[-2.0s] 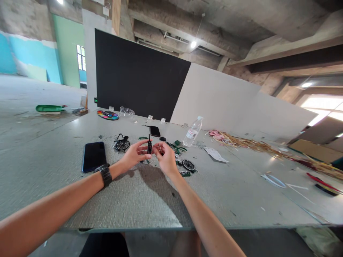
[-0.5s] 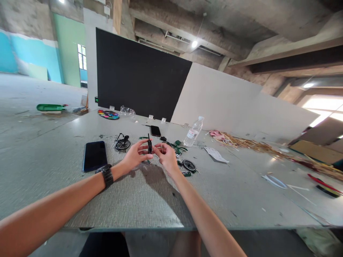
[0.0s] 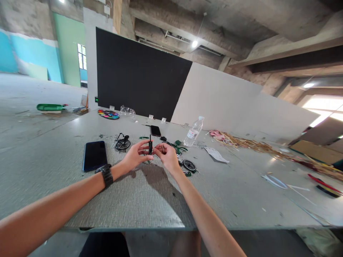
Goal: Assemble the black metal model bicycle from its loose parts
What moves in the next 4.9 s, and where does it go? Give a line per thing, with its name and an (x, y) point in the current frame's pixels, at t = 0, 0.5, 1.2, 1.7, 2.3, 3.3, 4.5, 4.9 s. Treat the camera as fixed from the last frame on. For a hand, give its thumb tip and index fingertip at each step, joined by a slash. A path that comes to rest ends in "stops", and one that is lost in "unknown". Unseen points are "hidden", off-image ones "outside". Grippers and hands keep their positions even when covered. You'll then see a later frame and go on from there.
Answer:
black model bicycle wheel with fork: (151, 147) (150, 148) (151, 148) (151, 149) (151, 149) (152, 147) (141, 145) (142, 146)
left hand: (155, 158)/(153, 141) (154, 159)/(152, 143) (154, 159)/(153, 142) (155, 159)/(149, 149) (155, 157)/(148, 148) (155, 151)/(154, 146) (145, 145)/(141, 144) (146, 147)/(142, 145)
right hand: (152, 148)/(155, 150) (153, 148)/(155, 150) (151, 150)/(152, 152) (152, 150)/(154, 153) (151, 150)/(153, 151) (153, 151)/(156, 153) (147, 163)/(148, 164) (152, 159)/(150, 160)

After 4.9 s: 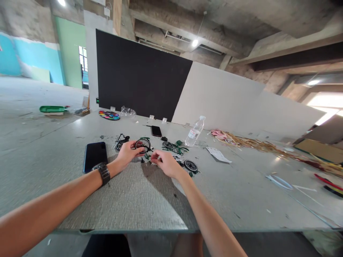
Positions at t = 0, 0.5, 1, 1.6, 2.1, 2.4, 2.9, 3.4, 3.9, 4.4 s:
black model bicycle wheel with fork: (143, 146) (147, 152) (148, 155) stops
left hand: (146, 147)/(143, 145) (150, 153)/(149, 150) (152, 158)/(153, 154) stops
right hand: (153, 159)/(151, 160) (155, 148)/(154, 149) (151, 151)/(152, 150) stops

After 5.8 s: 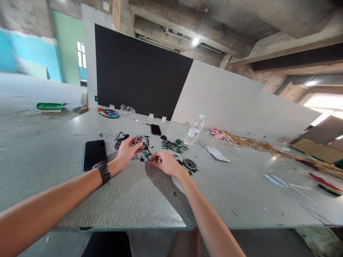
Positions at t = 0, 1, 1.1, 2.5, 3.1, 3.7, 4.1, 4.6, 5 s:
black model bicycle wheel with fork: (141, 143) (142, 144) (142, 144) (149, 153) stops
small silver screwdriver: (158, 160) (150, 168) (150, 168) (158, 153) stops
left hand: (145, 142)/(142, 141) (146, 143)/(142, 141) (146, 143)/(143, 141) (152, 153)/(151, 151) stops
right hand: (149, 163)/(150, 163) (143, 175)/(142, 175) (143, 175)/(142, 175) (151, 151)/(150, 151) stops

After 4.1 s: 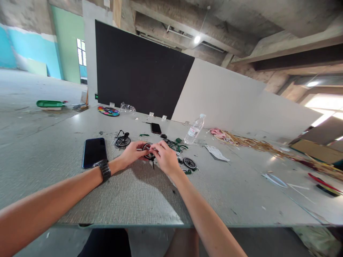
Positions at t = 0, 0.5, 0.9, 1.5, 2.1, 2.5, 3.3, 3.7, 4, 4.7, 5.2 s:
black model bicycle wheel with fork: (150, 151) (149, 151) (149, 151) (153, 145) stops
right hand: (152, 149)/(150, 149) (151, 148)/(151, 149) (151, 147)/(151, 148) (155, 144)/(158, 147) stops

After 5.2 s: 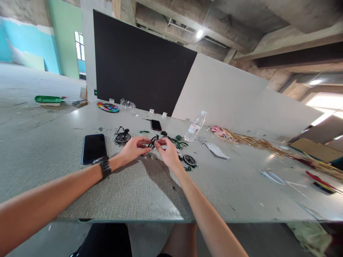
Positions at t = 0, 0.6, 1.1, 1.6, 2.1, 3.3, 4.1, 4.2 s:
small silver screwdriver: (163, 146) (163, 146) (162, 148) (162, 148) (163, 147) (173, 141) (174, 150) (173, 150)
right hand: (155, 142)/(157, 143) (155, 142)/(157, 145) (154, 144)/(157, 147) (154, 144)/(157, 147) (157, 142)/(156, 146) (168, 137)/(165, 140) (169, 151)/(169, 153) (169, 153)/(169, 153)

